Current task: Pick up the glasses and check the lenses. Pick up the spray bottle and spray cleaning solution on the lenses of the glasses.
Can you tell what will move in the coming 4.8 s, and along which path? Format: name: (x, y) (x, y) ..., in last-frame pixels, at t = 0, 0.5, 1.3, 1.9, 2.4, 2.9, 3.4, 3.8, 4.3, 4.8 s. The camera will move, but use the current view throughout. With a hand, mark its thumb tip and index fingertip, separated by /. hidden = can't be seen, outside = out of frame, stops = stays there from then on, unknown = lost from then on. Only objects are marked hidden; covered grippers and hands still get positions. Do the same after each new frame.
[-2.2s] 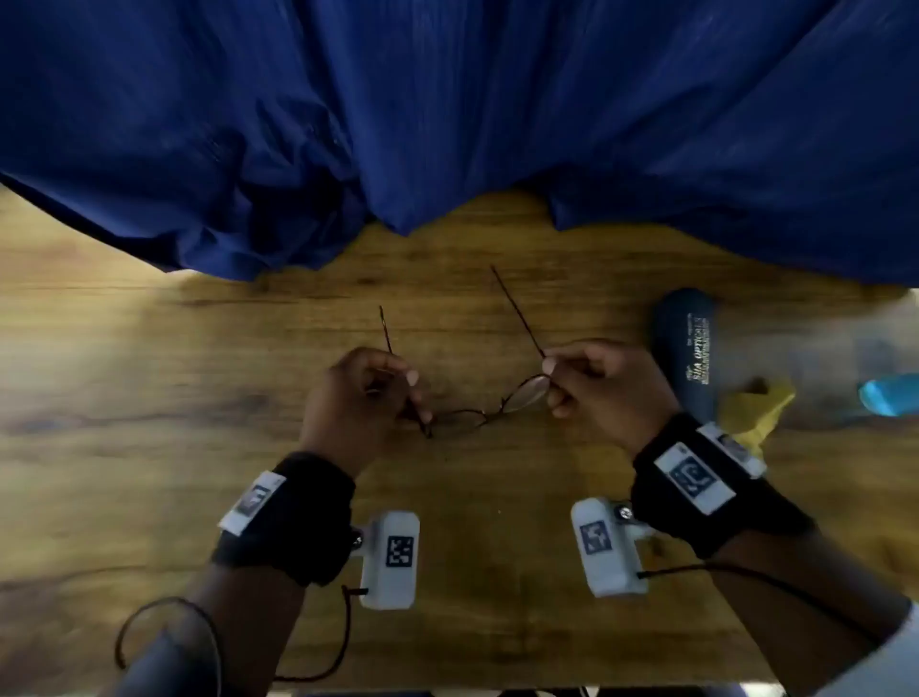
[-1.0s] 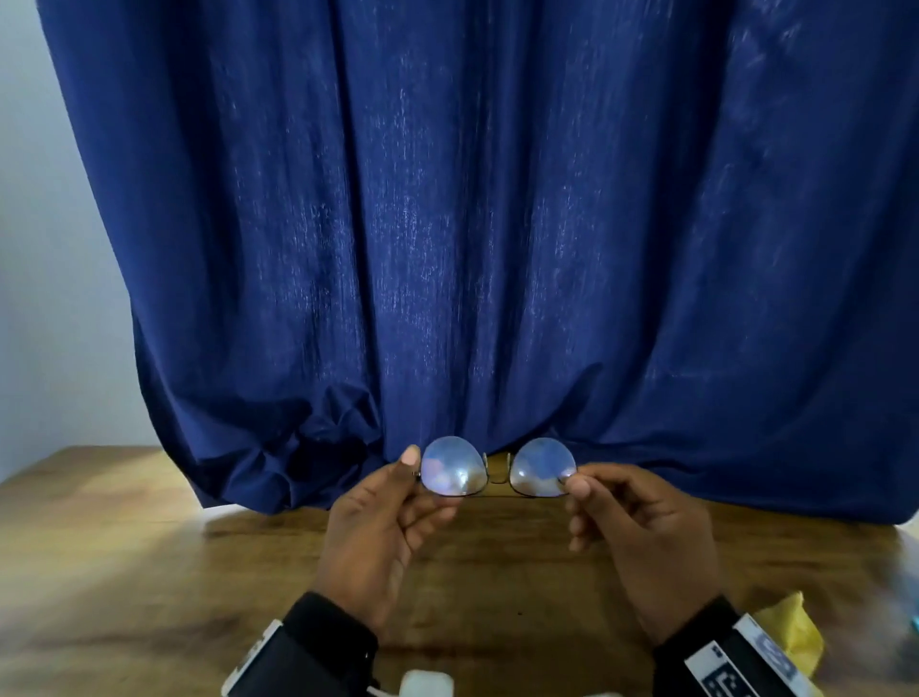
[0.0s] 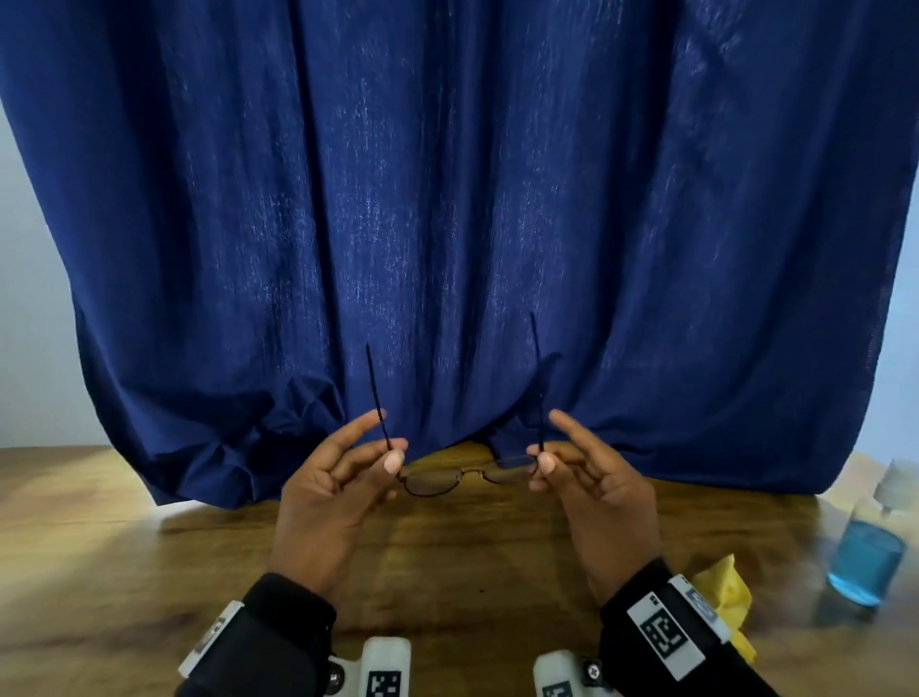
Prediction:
thin metal-frame glasses: (471, 474) (469, 451) (452, 535) (447, 598) stops
clear spray bottle of blue cleaner: (873, 543) (873, 543) (873, 543) (873, 543) (873, 543) (822, 520) (488, 567) (487, 580) (526, 550) (525, 548)
small clear bottle cap: (900, 479) (900, 479) (900, 479) (900, 479) (869, 457) (840, 437) (442, 457) (435, 475) (347, 481) hidden
left hand: (395, 462)/(380, 418) (399, 461)/(396, 439) (394, 524)/(394, 538) (427, 473)/(435, 496) (451, 470)/(473, 501) (445, 470)/(472, 490) (409, 441)/(454, 432) (419, 465)/(444, 460) (345, 472)/(346, 467) (367, 540)/(360, 525)
right hand: (543, 459)/(551, 421) (542, 457)/(541, 442) (515, 516)/(507, 531) (508, 517)/(504, 528) (879, 462)/(893, 450) (780, 502)/(801, 517) (451, 525)/(440, 534) (451, 548)/(446, 565) (487, 514)/(482, 527) (492, 514)/(481, 523)

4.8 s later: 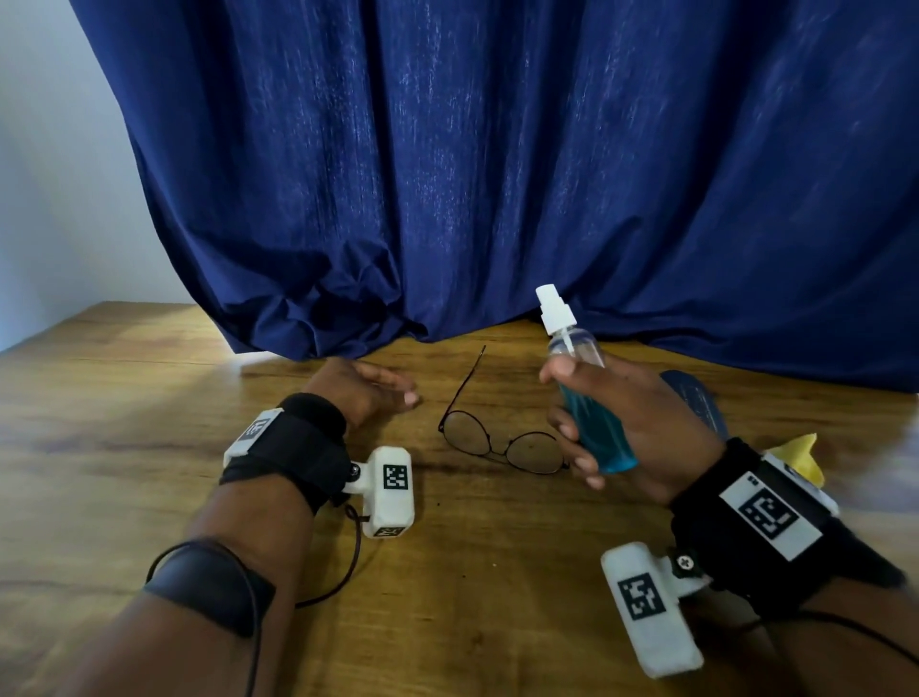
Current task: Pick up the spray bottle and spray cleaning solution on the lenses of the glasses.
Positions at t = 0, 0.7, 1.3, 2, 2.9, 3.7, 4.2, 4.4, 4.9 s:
thin metal-frame glasses: (498, 447) (499, 446) (484, 325) (490, 318) (490, 310) (452, 291) (453, 286) (484, 275) (512, 344)
clear spray bottle of blue cleaner: (587, 394) (620, 363) (679, 346) (702, 370) (649, 342) (616, 364) (634, 343) (653, 352) (648, 362)
left hand: (423, 392)/(415, 380) (504, 467)/(511, 438) (500, 324)/(512, 322) (507, 328)/(518, 316) (508, 313)/(518, 304) (459, 282)/(479, 267) (466, 277)/(485, 263) (502, 301)/(508, 288) (514, 348)/(527, 343)
right hand: (554, 360)/(539, 375) (595, 319)/(565, 312) (703, 276)/(600, 275) (684, 293)/(615, 227) (595, 350)/(600, 259) (562, 371)/(555, 276) (587, 353)/(609, 241) (590, 344)/(612, 299) (596, 347)/(597, 299)

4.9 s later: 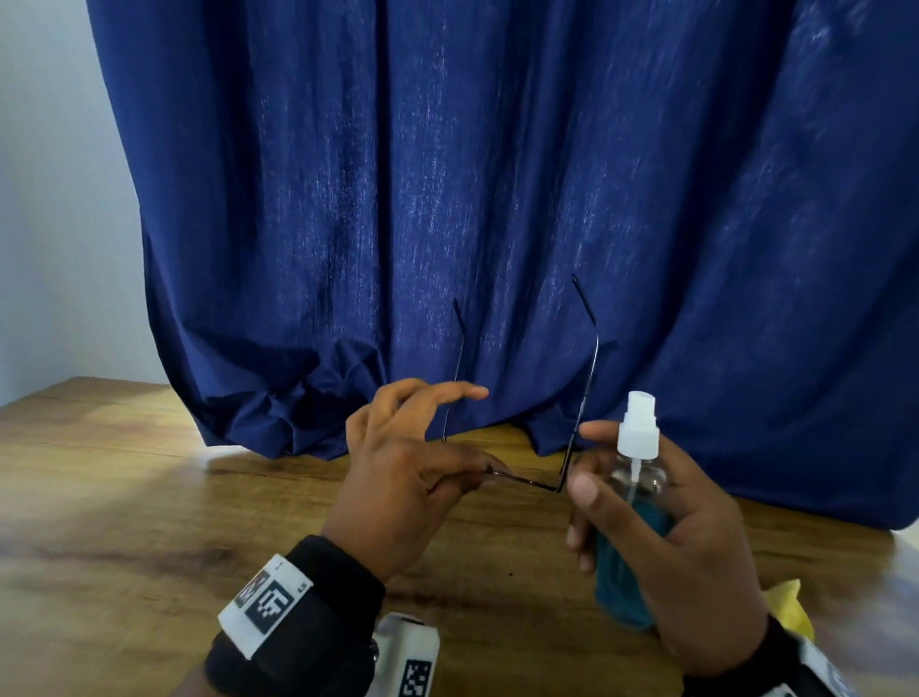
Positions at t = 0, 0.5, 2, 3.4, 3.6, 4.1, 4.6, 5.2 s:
thin metal-frame glasses: (497, 471) (508, 458) (390, 398) (463, 440) (469, 443) (463, 432) (496, 490) (498, 539)
clear spray bottle of blue cleaner: (632, 520) (624, 517) (602, 553) (647, 523) (637, 522) (662, 519) (668, 515) (655, 515)
left hand: (499, 477)/(511, 471) (506, 457)/(455, 417) (389, 394)/(400, 373) (471, 437)/(474, 421) (476, 443)/(479, 426) (468, 433)/(468, 425) (497, 494)/(499, 516) (391, 412)/(401, 426)
right hand: (580, 492)/(580, 439) (564, 495)/(587, 477) (535, 533)/(544, 426) (583, 488)/(623, 400) (567, 498)/(602, 413) (601, 471)/(655, 390) (612, 459)/(665, 386) (602, 464)/(647, 389)

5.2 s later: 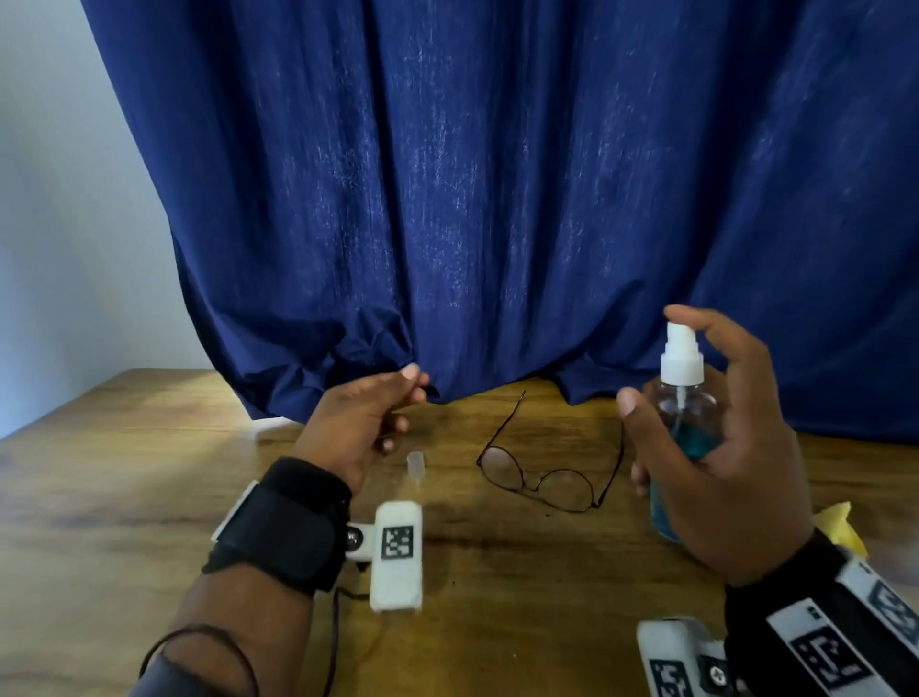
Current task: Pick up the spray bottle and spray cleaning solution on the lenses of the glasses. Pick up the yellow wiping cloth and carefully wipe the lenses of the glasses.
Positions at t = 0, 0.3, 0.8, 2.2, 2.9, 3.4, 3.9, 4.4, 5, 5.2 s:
thin metal-frame glasses: (531, 484) (531, 484) (531, 484) (531, 484) (531, 484) (531, 484) (529, 480) (554, 412) (551, 401) (548, 397)
clear spray bottle of blue cleaner: (685, 438) (669, 449) (622, 494) outside outside stops
small clear bottle cap: (415, 464) (415, 464) (486, 390) outside outside outside stops
left hand: (416, 369)/(428, 383) (448, 441)/(432, 427) (465, 382)/(481, 372) (555, 417)/(585, 400) (554, 419)/(584, 406) (480, 412)/(490, 396) (476, 443)/(481, 436) (488, 403)/(487, 380) (478, 393)/(475, 377) (471, 387)/(471, 375)
right hand: (629, 396)/(673, 315) (614, 406)/(652, 324) (561, 458)/(585, 346) (918, 399)/outside outside (595, 417)/(609, 442) (596, 490)/(591, 481) (625, 400)/(633, 379) (625, 398)/(633, 384) (639, 379)/(647, 365)

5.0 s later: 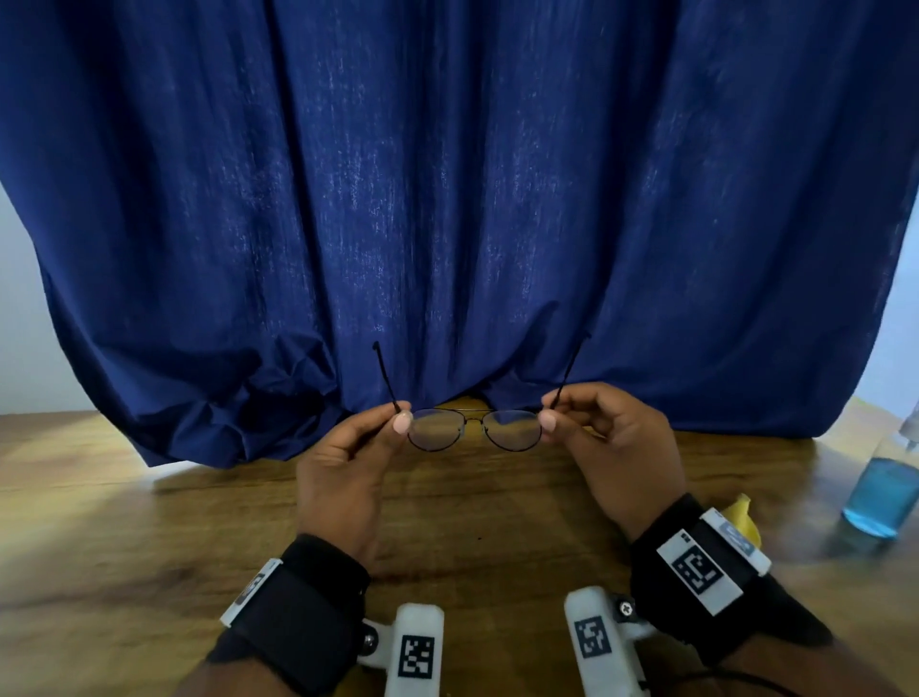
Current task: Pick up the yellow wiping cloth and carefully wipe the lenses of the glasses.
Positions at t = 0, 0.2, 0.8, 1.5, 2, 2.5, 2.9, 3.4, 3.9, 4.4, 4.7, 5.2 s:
thin metal-frame glasses: (474, 425) (471, 421) (474, 433) (488, 403) (511, 409) (489, 439) (452, 438) (458, 443) (475, 455) (491, 467) (495, 468) (497, 473)
yellow wiping cloth: (742, 520) (742, 520) (742, 520) (497, 507) (537, 497) (501, 534) (545, 484) (558, 458) (542, 444) (536, 443) (592, 410) (539, 420)
left hand: (401, 423)/(398, 406) (395, 417)/(394, 404) (401, 419)/(402, 407) (468, 469)/(485, 462) (441, 430)/(462, 430) (488, 450)/(503, 442) (458, 440)/(468, 439) (466, 438)/(471, 446) (488, 452)/(489, 460) (508, 469)/(504, 476) stops
right hand: (543, 418)/(549, 404) (554, 399)/(560, 385) (749, 519)/(758, 533) (507, 436)/(495, 415) (541, 424)/(527, 419) (504, 464)/(500, 461) (561, 404)/(552, 416) (594, 385)/(557, 384) (533, 429)/(510, 411) (531, 438)/(530, 414) (585, 397)/(585, 378) (537, 431)/(530, 415)

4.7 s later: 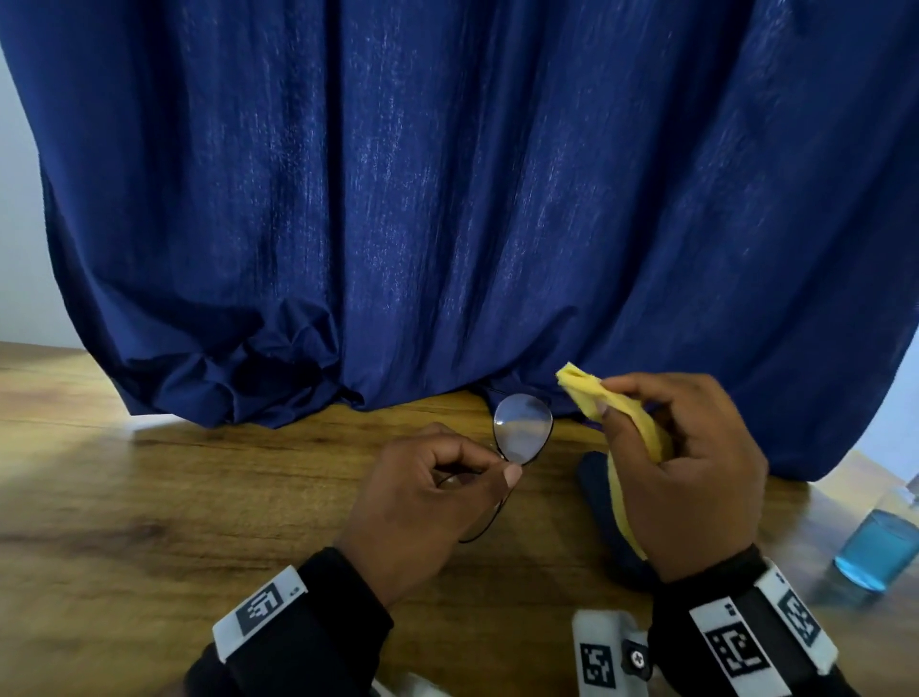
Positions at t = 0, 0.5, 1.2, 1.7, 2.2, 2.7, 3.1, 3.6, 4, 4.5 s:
thin metal-frame glasses: (501, 466) (502, 472) (496, 471) (496, 470) (496, 468) (503, 472) (504, 477) (505, 480) (510, 489) (512, 492)
yellow wiping cloth: (615, 420) (558, 422) (550, 429) (550, 428) (537, 442) (539, 451) (564, 420) (557, 424) (526, 443) (548, 432)
left hand: (516, 469)/(513, 478) (516, 473)/(513, 480) (510, 473)/(508, 477) (511, 478)/(511, 480) (510, 478)/(510, 480) (517, 484)/(515, 488) (520, 486)/(516, 488) (519, 491)/(519, 493) (525, 501)/(527, 499) (526, 505)/(527, 503)
right hand: (605, 406)/(609, 387) (553, 434)/(546, 416) (542, 446)/(537, 436) (544, 452)/(536, 441) (539, 452)/(534, 441) (532, 446)/(538, 442) (549, 437)/(558, 440) (544, 442)/(558, 441) (521, 457)/(532, 455) (544, 439)/(555, 440)

